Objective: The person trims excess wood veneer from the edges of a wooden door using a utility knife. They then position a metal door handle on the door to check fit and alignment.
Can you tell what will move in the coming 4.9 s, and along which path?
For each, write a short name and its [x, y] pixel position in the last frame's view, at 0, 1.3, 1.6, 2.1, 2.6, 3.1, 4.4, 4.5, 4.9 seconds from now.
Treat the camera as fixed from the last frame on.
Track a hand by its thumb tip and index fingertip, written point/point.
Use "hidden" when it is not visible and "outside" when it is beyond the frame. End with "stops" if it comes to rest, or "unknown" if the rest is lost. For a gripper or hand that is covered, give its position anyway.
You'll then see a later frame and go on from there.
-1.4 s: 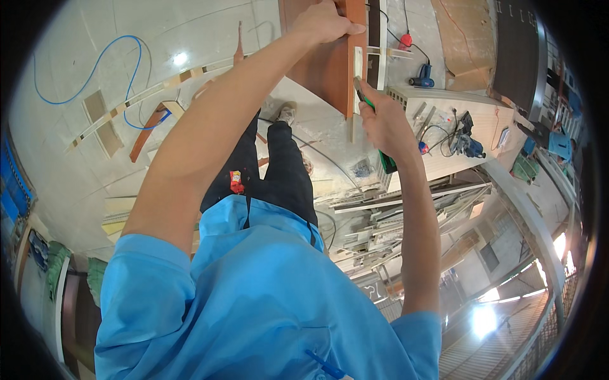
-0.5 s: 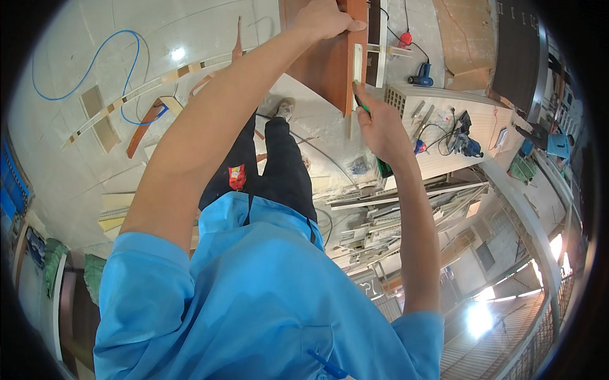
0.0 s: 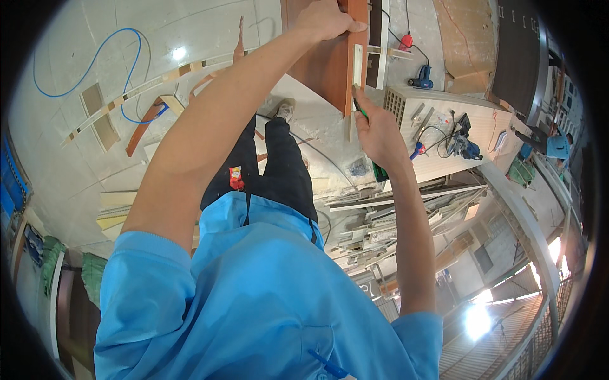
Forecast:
green utility knife: [363, 111] [352, 114] [351, 116] [350, 116] [347, 125] [368, 120] [358, 124] [363, 120] [382, 136]
reddish-brown wooden door: [329, 53] [325, 53] [325, 54] [324, 54] [327, 57] [332, 53] outside outside outside
left hand: [362, 25]/[334, 4] [355, 22]/[329, 7] [356, 21]/[333, 8] [356, 22]/[332, 12] [359, 18]/[338, 15] [359, 22]/[344, 12] [323, 74]/[310, 56] [321, 72]/[309, 55] [294, 60]/[284, 51]
right hand: [360, 115]/[357, 90] [351, 127]/[355, 100] [351, 130]/[355, 102] [351, 132]/[355, 103] [344, 142]/[350, 113] [359, 120]/[368, 109] [363, 120]/[366, 114] [372, 120]/[373, 114] [383, 140]/[383, 141]

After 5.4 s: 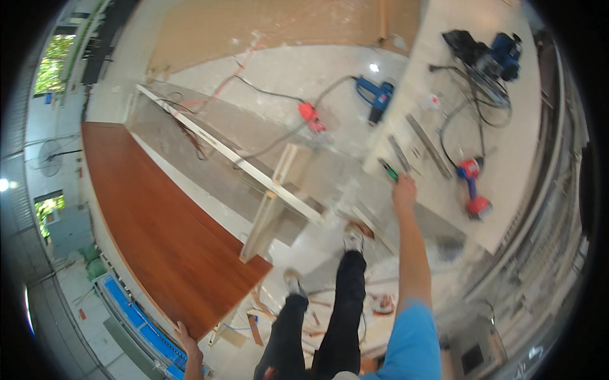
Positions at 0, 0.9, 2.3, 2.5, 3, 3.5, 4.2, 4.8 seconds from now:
reddish-brown wooden door: [157, 233] [159, 266] [143, 343] stops
silver metal flush door handle: [399, 153] [288, 227] [218, 330] [219, 331] [230, 333] [235, 329] [231, 336] [225, 339]
left hand: [178, 322]/[176, 323] [188, 320]/[199, 313] [221, 334]/[232, 338] [222, 336]/[233, 339] [232, 338]/[240, 336] [229, 329]/[234, 326] [224, 331]/[233, 331] [219, 333]/[228, 335]
right hand: [395, 183]/[400, 179] [298, 246]/[304, 240] [236, 342]/[234, 339] [237, 343]/[236, 341] [247, 345]/[246, 343] [250, 336]/[248, 332] [245, 349]/[249, 344] [239, 351]/[242, 348]

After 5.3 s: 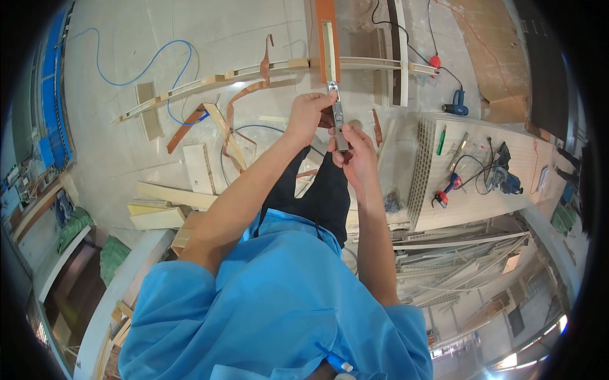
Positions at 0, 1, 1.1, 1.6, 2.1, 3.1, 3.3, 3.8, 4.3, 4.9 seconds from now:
reddish-brown wooden door: [323, 23] [323, 23] [323, 23] [323, 23] [323, 23] [324, 16] [324, 14] stops
silver metal flush door handle: [338, 115] [332, 109] [332, 110] [332, 112] [332, 112] [331, 92] [332, 87] [330, 78] [331, 66] [330, 61]
left hand: [334, 91]/[334, 107] [331, 101]/[332, 105] [331, 102]/[331, 106] [331, 102]/[332, 110] [331, 103]/[332, 107] [337, 53]/[312, 36] [338, 52]/[313, 35] [337, 45]/[309, 22] [334, 31]/[311, 18] [320, 21]/[314, 19]
right hand: [349, 123]/[334, 130] [331, 127]/[324, 126] [331, 126]/[323, 126] [333, 128]/[325, 135] [333, 124]/[327, 131] [318, 126]/[343, 98] [319, 126]/[346, 88] [321, 120]/[339, 84] [328, 103]/[344, 97] [334, 93]/[327, 97]

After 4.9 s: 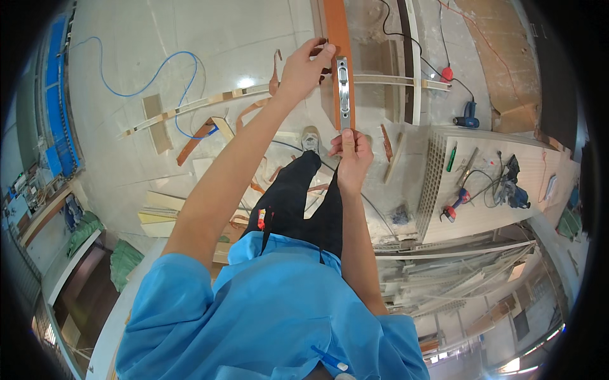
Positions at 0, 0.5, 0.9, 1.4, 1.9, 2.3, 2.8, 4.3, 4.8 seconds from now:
reddish-brown wooden door: [335, 38] [333, 37] [328, 27] [332, 23] [333, 26] [333, 24] stops
left hand: [333, 49]/[325, 43] [334, 123]/[334, 130] [348, 128]/[352, 131] [342, 135]/[346, 137] [342, 137]/[346, 137] [342, 131]/[346, 134] [344, 135]/[348, 138] [346, 129]/[350, 135] [345, 129]/[350, 134]
right hand: [347, 130]/[340, 133] [347, 129]/[345, 135] [364, 71]/[359, 59] [348, 73]/[345, 62] [350, 69]/[348, 62] [350, 72]/[349, 64] [346, 71]/[348, 64] [342, 79]/[350, 56] [342, 121]/[348, 93]

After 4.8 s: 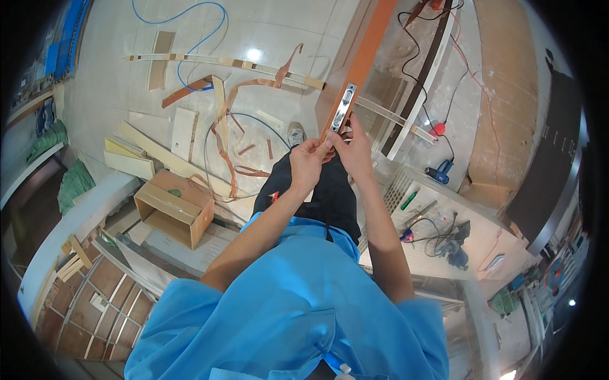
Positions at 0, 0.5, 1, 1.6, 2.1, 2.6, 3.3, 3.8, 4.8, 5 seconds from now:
reddish-brown wooden door: [363, 47] [361, 51] [362, 53] [359, 51] [360, 56] [359, 52] [349, 69] [344, 72] [342, 78] [342, 78]
silver metal flush door handle: [343, 109] [340, 112] [339, 113] [336, 112] [341, 113] [338, 110] [352, 111] stops
left hand: [328, 140]/[330, 145] [326, 140]/[329, 146] [326, 140]/[328, 146] [322, 140]/[325, 145] [327, 142]/[329, 145] [322, 142]/[320, 142] [245, 159]/[244, 159] [233, 172]/[231, 171] [240, 168]/[238, 166] [241, 171]/[239, 169]
right hand: [329, 133]/[344, 112] [352, 99]/[357, 96] [351, 80]/[360, 90] [346, 80]/[356, 89] [365, 86]/[360, 90] [360, 141]/[357, 145] [350, 133]/[349, 134] [351, 141]/[354, 138] [332, 160]/[335, 157] [326, 156]/[331, 153]

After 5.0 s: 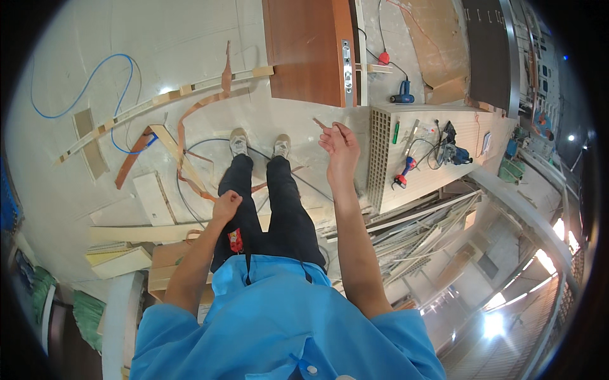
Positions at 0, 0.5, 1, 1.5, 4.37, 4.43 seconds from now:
reddish-brown wooden door: [308, 46] [313, 32] [302, 23] [300, 27] [308, 25] [308, 25]
silver metal flush door handle: [347, 71] [337, 68] [318, 68] [313, 70] [351, 86] [350, 86]
left hand: [241, 197]/[237, 197] [246, 171]/[241, 167] [313, 93]/[303, 81] [310, 98]/[298, 84] [348, 60]/[324, 33] [347, 59]/[324, 32]
right hand: [334, 127]/[333, 123] [327, 121]/[340, 98] [311, 131]/[315, 105] [307, 133]/[309, 110] [352, 115]/[352, 113] [352, 114]/[352, 112]

